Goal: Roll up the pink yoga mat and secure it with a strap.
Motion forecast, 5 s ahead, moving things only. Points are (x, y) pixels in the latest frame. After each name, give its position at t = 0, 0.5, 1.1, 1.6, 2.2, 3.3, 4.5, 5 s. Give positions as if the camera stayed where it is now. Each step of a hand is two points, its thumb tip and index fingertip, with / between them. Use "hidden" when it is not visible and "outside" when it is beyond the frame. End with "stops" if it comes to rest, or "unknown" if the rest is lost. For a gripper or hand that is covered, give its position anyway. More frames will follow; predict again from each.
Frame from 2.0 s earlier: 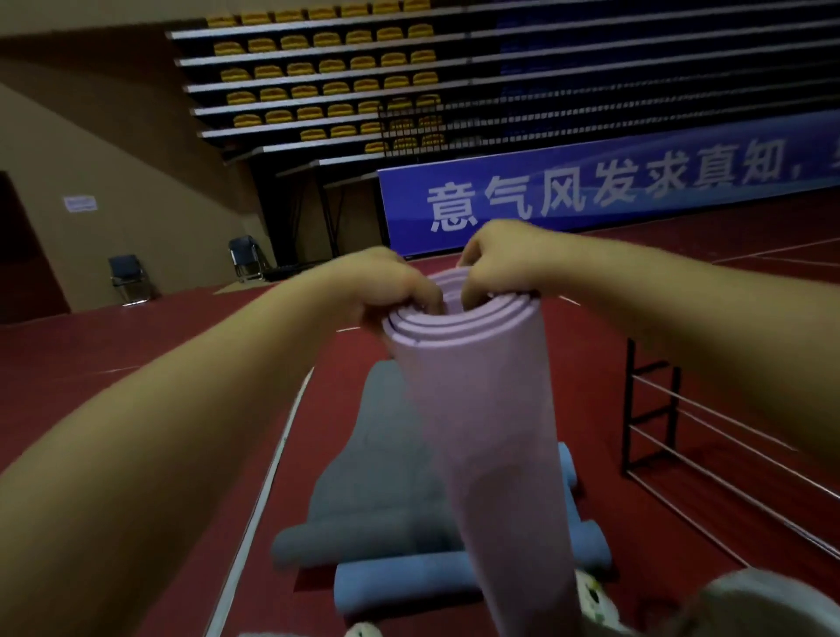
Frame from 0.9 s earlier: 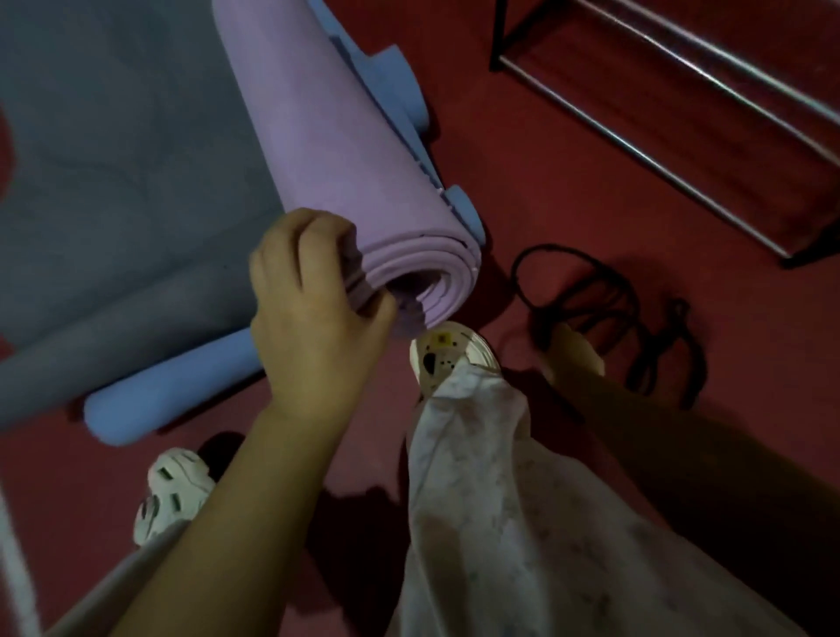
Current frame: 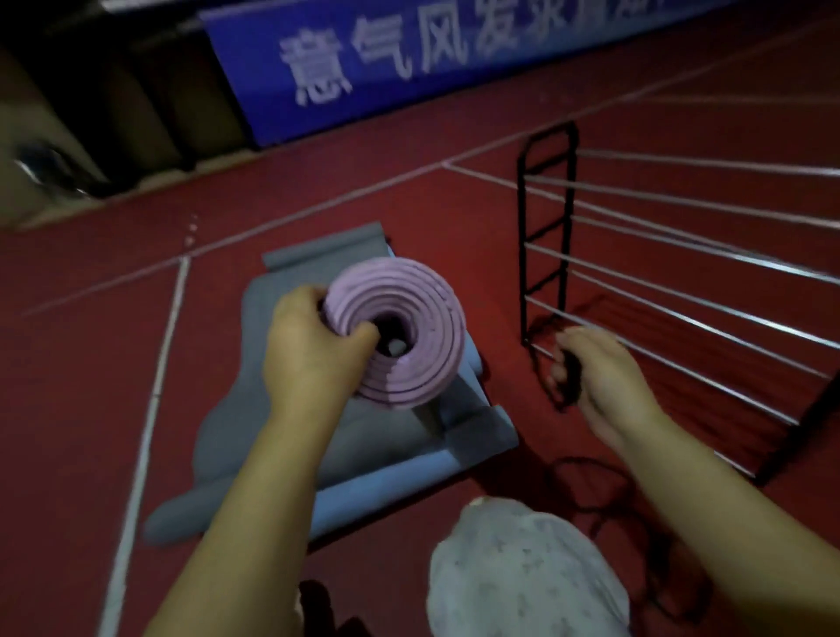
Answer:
pink yoga mat: (396, 335) (260, 351) (338, 497) (343, 504) (385, 474) (383, 424) (316, 405) (279, 284)
black elastic strap: (564, 374) hidden (269, 480) (313, 437) (375, 354) (395, 475) (327, 461) (293, 321)
left hand: (363, 321)/(336, 297) (109, 201)/(64, 206) (284, 399)/(235, 410) (226, 360)/(240, 285) (273, 343)/(274, 350) (304, 427)/(305, 418) (234, 287)/(190, 273) (238, 222)/(232, 254)
right hand: (555, 338)/(561, 346) (235, 79)/(234, 96) (285, 397)/(262, 398) (299, 402)/(272, 336) (360, 365)/(333, 309) (349, 290)/(361, 243) (278, 218)/(278, 252) (260, 207)/(257, 211)

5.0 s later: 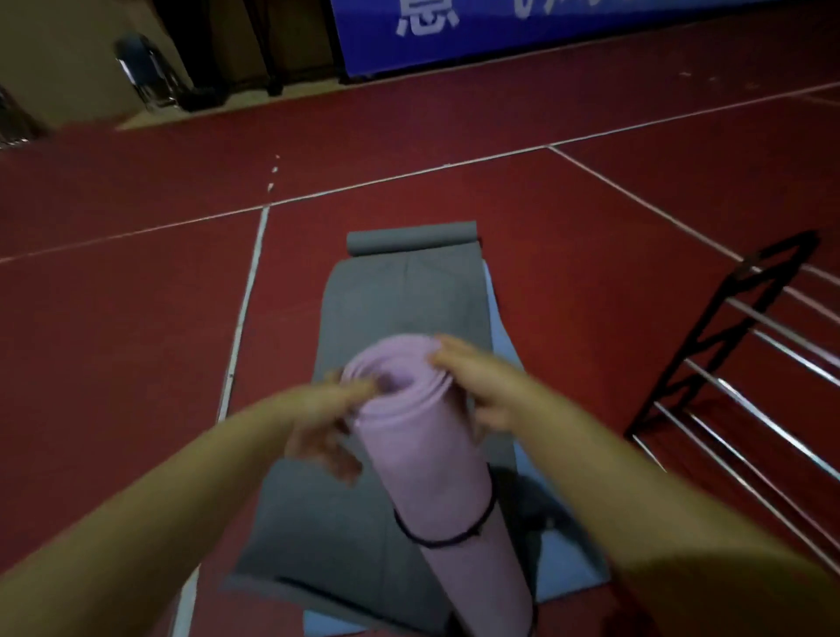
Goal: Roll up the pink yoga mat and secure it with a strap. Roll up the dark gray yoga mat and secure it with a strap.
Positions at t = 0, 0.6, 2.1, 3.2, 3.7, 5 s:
pink yoga mat: (440, 486) outside outside outside (808, 372) outside
black elastic strap: (449, 540) outside hidden outside outside hidden
left hand: (401, 390)/(378, 406) outside outside outside (818, 285)/(780, 302) (377, 479)/(386, 480)
right hand: (424, 359)/(415, 351) outside unknown

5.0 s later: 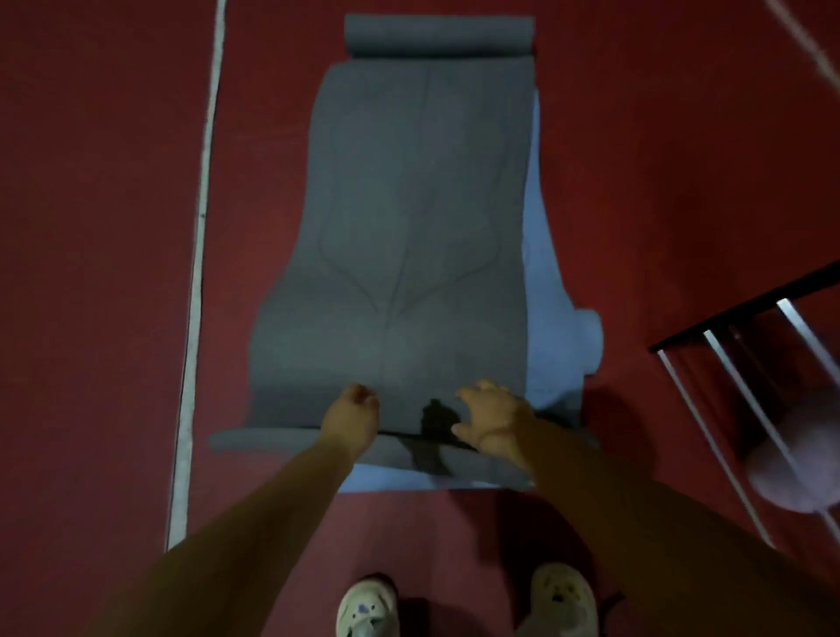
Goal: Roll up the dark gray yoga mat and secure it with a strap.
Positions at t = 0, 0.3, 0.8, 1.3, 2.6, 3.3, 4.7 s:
dark gray yoga mat: (407, 250) (403, 267) (408, 270) (430, 304) (431, 441) (439, 435) (442, 461)
left hand: (370, 404)/(380, 403) (364, 449)/(377, 414) (338, 486)/(339, 470) outside outside outside outside
right hand: (450, 425)/(458, 392) (415, 464)/(417, 431) (441, 505)/(432, 507) outside outside outside outside

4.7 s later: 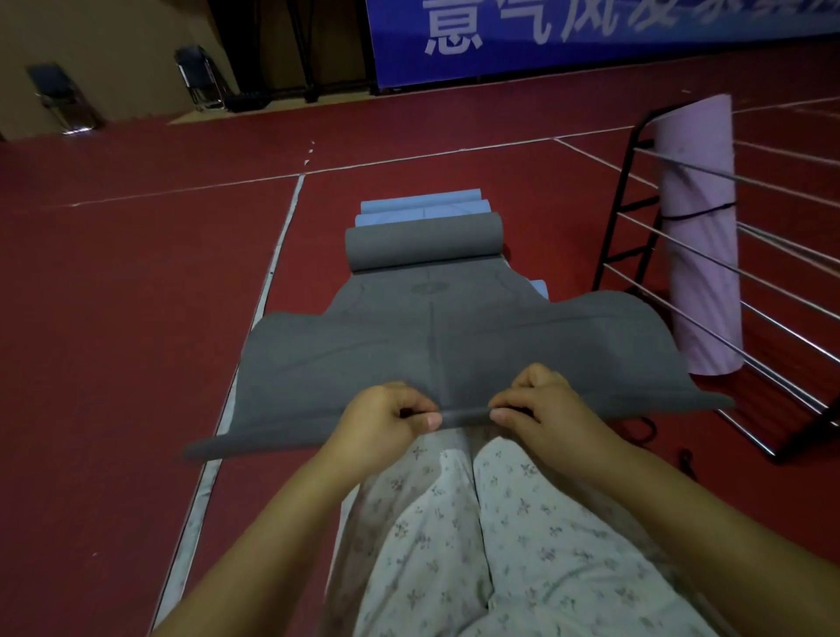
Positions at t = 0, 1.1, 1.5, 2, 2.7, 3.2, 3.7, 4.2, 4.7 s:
dark gray yoga mat: (440, 335) (432, 316) (440, 321) (439, 309) (434, 307) (434, 301) (435, 296) (431, 290) (429, 286)
left hand: (439, 414)/(438, 421) (448, 413)/(447, 386) (449, 407)/(442, 386) (445, 405)/(444, 388) (437, 358)/(432, 347) (427, 350)/(420, 354) (422, 345)/(426, 344) (436, 368)/(428, 335) (435, 353)/(425, 324)
right hand: (490, 404)/(481, 405) (483, 389)/(491, 393) (490, 467)/(495, 420) (480, 394)/(497, 382) (477, 366)/(488, 367) (476, 350)/(483, 344) (479, 364)/(476, 337) (478, 353)/(471, 337) (478, 339)/(480, 325)

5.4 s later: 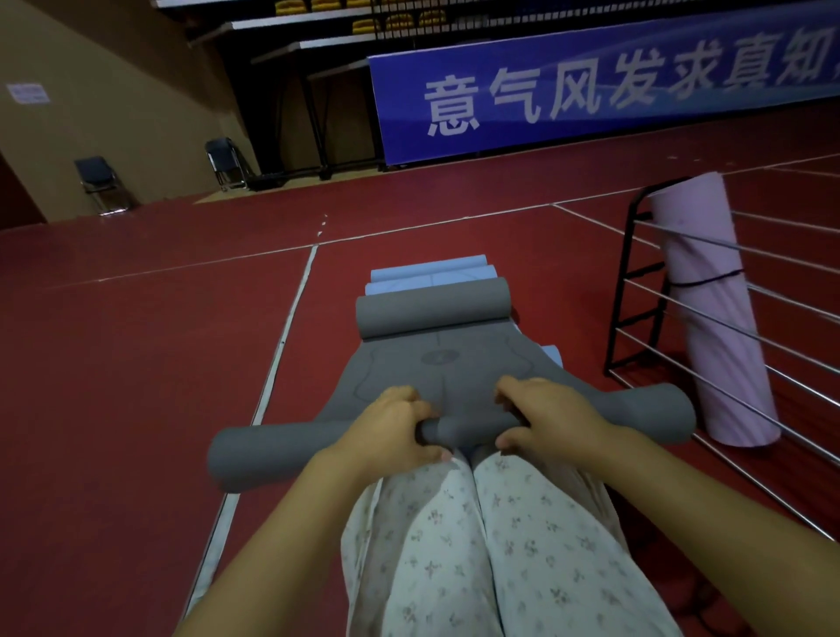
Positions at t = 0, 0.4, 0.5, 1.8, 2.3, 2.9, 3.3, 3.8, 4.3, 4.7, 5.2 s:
dark gray yoga mat: (444, 372) (444, 372) (444, 373) (449, 436) (451, 432) (449, 419) (445, 406) (451, 399) (441, 394) (440, 387) (449, 386)
left hand: (447, 449)/(441, 416) (439, 422)/(429, 399) (442, 434)/(431, 404) (448, 530)/(448, 512) (450, 511)/(440, 472) (468, 509)/(462, 462) (459, 490)/(457, 459) (453, 468)/(452, 445) (458, 465)/(444, 418) (449, 439)/(427, 429) (444, 424)/(436, 419)
right hand: (491, 437)/(496, 398) (488, 416)/(498, 412) (489, 422)/(497, 413) (526, 541)/(517, 502) (520, 559)/(503, 522) (495, 501)/(478, 474) (490, 472)/(476, 446) (481, 480)/(476, 434) (483, 455)/(478, 431) (481, 430)/(479, 396) (498, 465)/(503, 423)

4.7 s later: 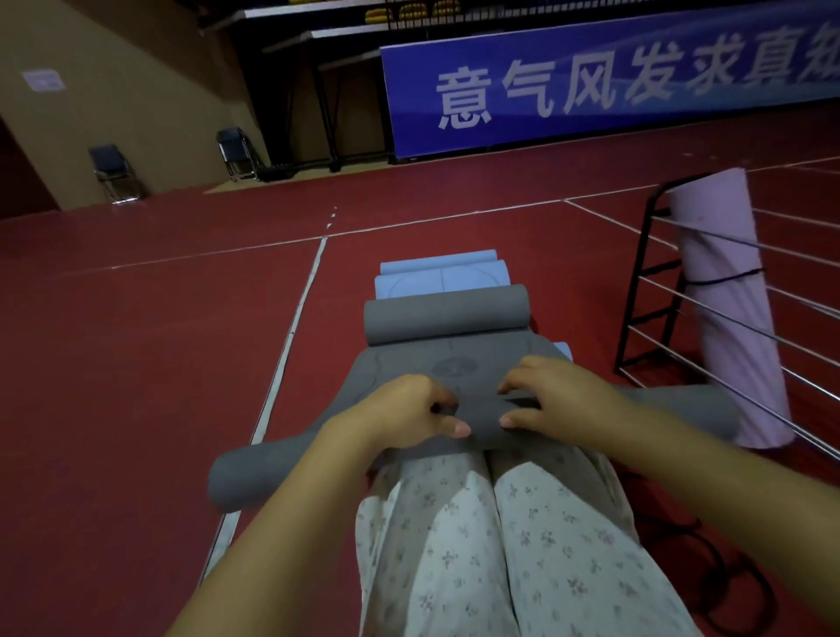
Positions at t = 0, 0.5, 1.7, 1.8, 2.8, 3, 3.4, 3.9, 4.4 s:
dark gray yoga mat: (457, 377) (465, 377) (464, 367) (465, 368) (474, 360) (484, 413) (476, 423) (480, 419) (477, 399)
left hand: (465, 429)/(443, 419) (460, 414)/(451, 409) (459, 419)/(451, 397) (460, 416)/(450, 399) (450, 397)/(444, 353) (455, 474)/(444, 415) (454, 499)/(443, 468) (445, 472)/(452, 451) (476, 482)/(448, 444)
right hand: (497, 420)/(495, 388) (513, 456)/(518, 415) (499, 436)/(492, 379) (495, 429)/(492, 373) (506, 396)/(500, 350) (532, 477)/(524, 414) (529, 507)/(522, 465) (547, 544)/(525, 473) (504, 473)/(492, 418)

